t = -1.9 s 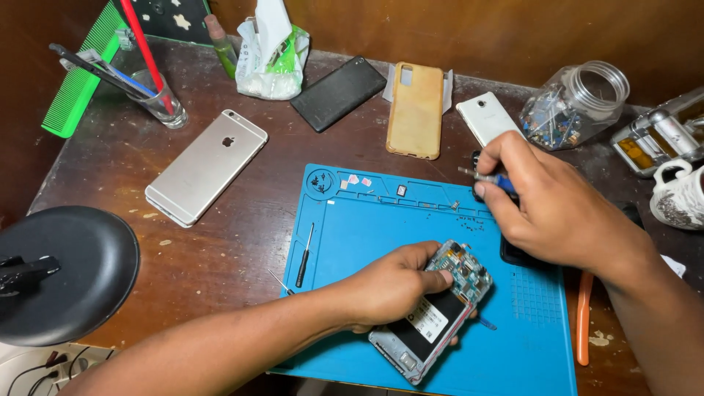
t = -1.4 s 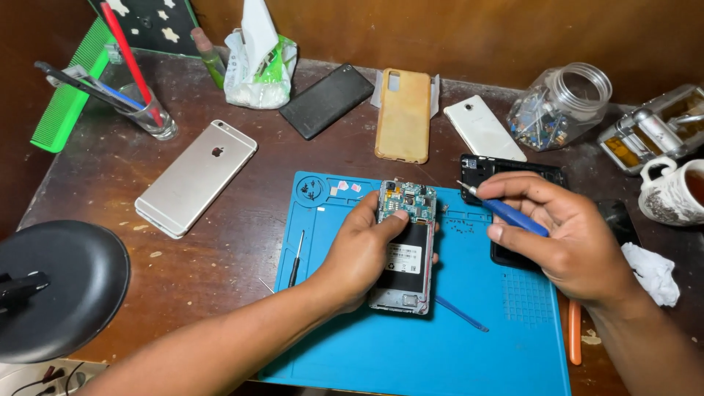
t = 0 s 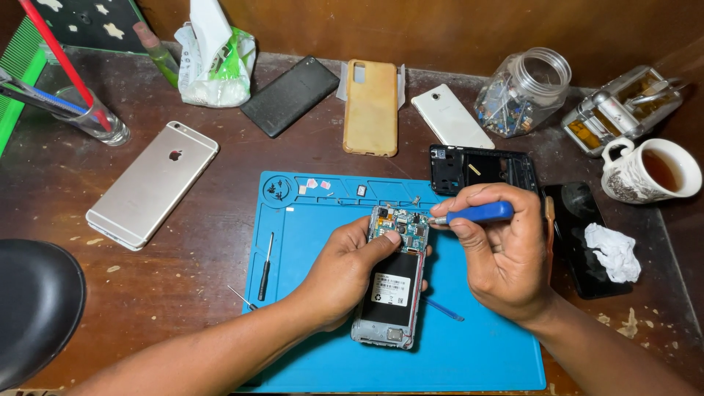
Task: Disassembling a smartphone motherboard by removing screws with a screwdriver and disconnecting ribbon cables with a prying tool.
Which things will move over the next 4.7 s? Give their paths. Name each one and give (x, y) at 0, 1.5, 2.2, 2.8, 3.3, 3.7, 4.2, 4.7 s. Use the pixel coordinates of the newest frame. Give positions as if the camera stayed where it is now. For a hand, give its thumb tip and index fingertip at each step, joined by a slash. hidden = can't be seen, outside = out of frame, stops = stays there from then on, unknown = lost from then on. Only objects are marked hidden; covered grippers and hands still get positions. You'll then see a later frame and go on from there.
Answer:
blue-handled screwdriver: (473, 215) (467, 222) (469, 225) (469, 235) (472, 248) (471, 240) stops
right hand: (460, 220)/(477, 200) (449, 233)/(489, 199) (452, 236)/(475, 203) (452, 244)/(480, 219) (461, 258)/(464, 243) (477, 249)/(475, 226) (483, 251)/(480, 221) (468, 243)/(473, 229)

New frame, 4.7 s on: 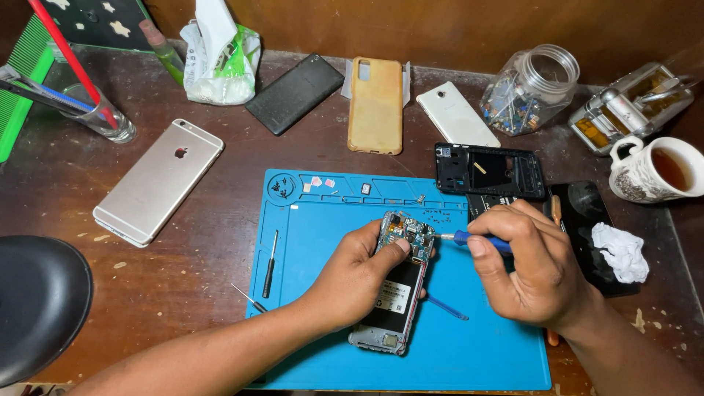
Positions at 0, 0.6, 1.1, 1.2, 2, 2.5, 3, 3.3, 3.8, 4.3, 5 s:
blue-handled screwdriver: (475, 240) (476, 241) (478, 243) (478, 242) (477, 240) (476, 245) (475, 244) (476, 248) (477, 246) (492, 237) (487, 237)
left hand: (409, 240)/(419, 234) (410, 241)/(420, 245) (410, 240)/(420, 239) (410, 241)/(425, 240) (410, 241)/(421, 242) (411, 243)/(417, 247) (410, 243)/(421, 244) (410, 245)/(412, 251) (410, 244)/(417, 247) (407, 240)/(415, 243) (407, 238)/(411, 247)
right hand: (473, 243)/(478, 228) (473, 244)/(484, 222) (466, 261)/(486, 219) (480, 242)/(492, 218) (470, 252)/(480, 221) (473, 250)/(482, 222) (466, 255)/(477, 229) (476, 258)/(476, 230) (466, 253)/(481, 220) (492, 239)/(499, 221) (483, 240)/(494, 219)

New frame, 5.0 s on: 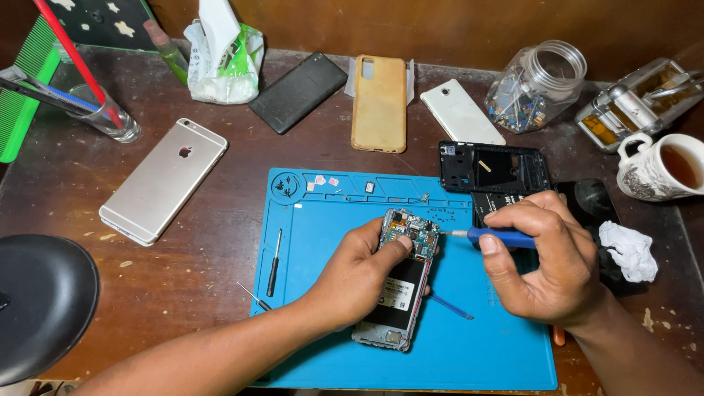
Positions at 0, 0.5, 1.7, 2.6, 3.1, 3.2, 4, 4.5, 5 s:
opened smartphone with exposed motherboard: (397, 280) (398, 280) (340, 193) (339, 194) (341, 195) (341, 195) (338, 194) stops
blue-handled screwdriver: (492, 235) (490, 237) (416, 239) hidden hidden hidden (450, 233) (426, 246) (405, 247)
left hand: (410, 237)/(414, 245) (412, 237)/(423, 237) (334, 145)/(357, 141) (333, 145)/(358, 139) (335, 146)/(360, 140) (335, 145)/(359, 141) (331, 144)/(358, 141) (326, 138)/(349, 133) (329, 139)/(354, 137)
right hand: (488, 238)/(499, 217) (483, 239)/(495, 218) (419, 247)/(403, 226) (419, 264)/(391, 222) (422, 266)/(391, 235) (420, 266)/(393, 236) (440, 233)/(415, 223) (425, 245)/(401, 232) (409, 242)/(398, 228)

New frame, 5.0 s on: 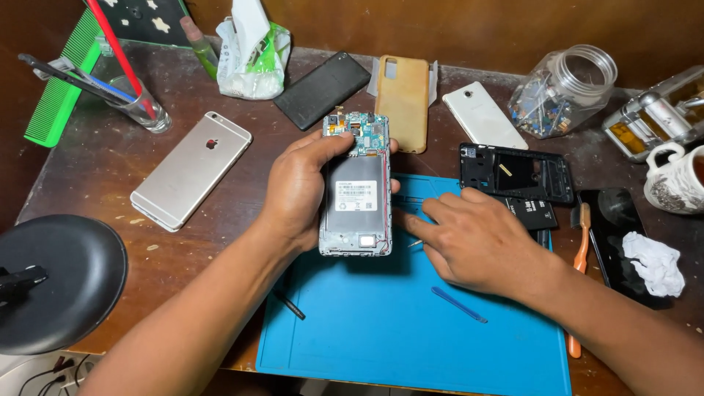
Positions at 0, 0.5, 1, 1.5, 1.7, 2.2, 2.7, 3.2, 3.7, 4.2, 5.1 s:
opened smartphone with exposed motherboard: (356, 185) (361, 195) (388, 232) (396, 250) (398, 250) (397, 253) (401, 263) (408, 279) (410, 280) (409, 283) (410, 289)
blue-handled screwdriver: (421, 244) (425, 232) (534, 231) (533, 265) (509, 287) (522, 296) stops
flat blue plastic prying tool: (459, 305) (459, 305) (459, 305) (459, 305) (459, 305) (452, 303) (520, 222) (509, 212) (497, 220) (492, 217) (502, 252)
left hand: (353, 134)/(377, 133) (365, 146)/(389, 146) (400, 195)/(414, 187) (415, 206)/(424, 204) (417, 209)/(427, 205) (417, 211)/(426, 210) (424, 221)/(435, 216) (436, 242)/(443, 236) (438, 244)/(444, 239) (438, 246)/(448, 240) (443, 259)/(437, 262)
right hand: (425, 241)/(414, 227) (425, 233)/(406, 214) (502, 252)/(514, 223) (514, 279)/(504, 270) (487, 303)/(489, 291) (450, 322)/(474, 306) (522, 231)/(518, 237) (497, 222)/(495, 214) (482, 227)/(487, 218) (480, 228)/(489, 198) (468, 250)/(471, 258)

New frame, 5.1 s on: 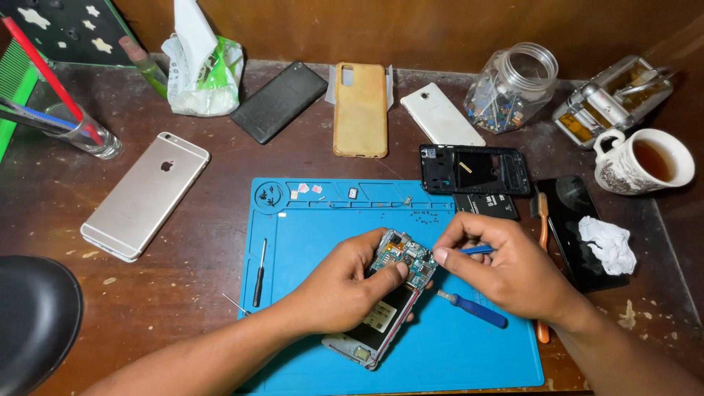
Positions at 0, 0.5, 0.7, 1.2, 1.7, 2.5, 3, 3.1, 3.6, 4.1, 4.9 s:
opened smartphone with exposed motherboard: (381, 299) (379, 300) (380, 302) (377, 300) (375, 300) (378, 286) (381, 278) (383, 278) (389, 282) (431, 312) (432, 273)
left hand: (410, 265)/(405, 269) (408, 265)/(405, 266) (411, 268)/(411, 267) (407, 264)/(403, 265) (406, 265)/(396, 268) (401, 247)/(407, 241) (395, 239)/(400, 232) (394, 239)/(399, 232) (398, 242)/(405, 234) (419, 274)/(413, 270) (398, 247)/(394, 249)
right hand: (436, 253)/(439, 261) (435, 257)/(443, 263) (434, 255)/(448, 266) (435, 254)/(446, 262) (432, 258)/(452, 271) (442, 241)/(437, 243) (438, 245)/(432, 238) (435, 249)/(430, 244) (428, 250)/(432, 249) (429, 257)/(432, 263) (459, 262)/(453, 250)

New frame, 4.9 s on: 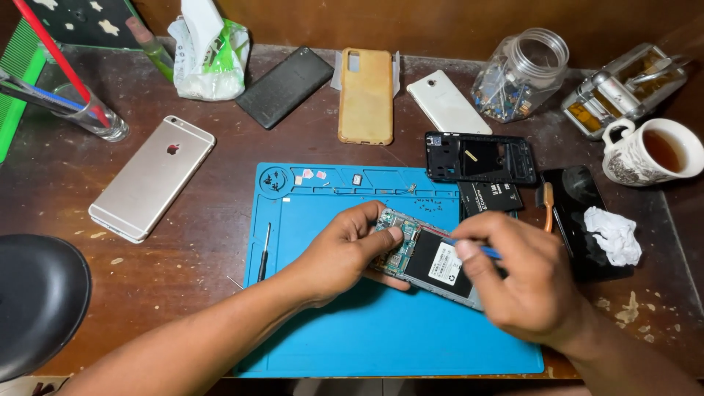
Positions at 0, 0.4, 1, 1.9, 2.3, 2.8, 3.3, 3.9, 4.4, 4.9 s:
opened smartphone with exposed motherboard: (435, 260) (429, 252) (426, 250) (423, 252) (427, 246) (424, 248) (422, 252) (423, 250) (420, 253) (432, 245)
flat blue plastic prying tool: (477, 247) (423, 245) (419, 249) (419, 250) (425, 245) (419, 248) (414, 252) (417, 250) (414, 254) (460, 231)
right hand: (462, 247)/(457, 236) (434, 245)/(431, 243) (430, 250)/(434, 254) (425, 254)/(432, 256) (431, 252)/(436, 248) (425, 254)/(430, 252) (430, 253)/(425, 261) (427, 254)/(428, 257) (426, 258)/(424, 262) (451, 234)/(456, 226)

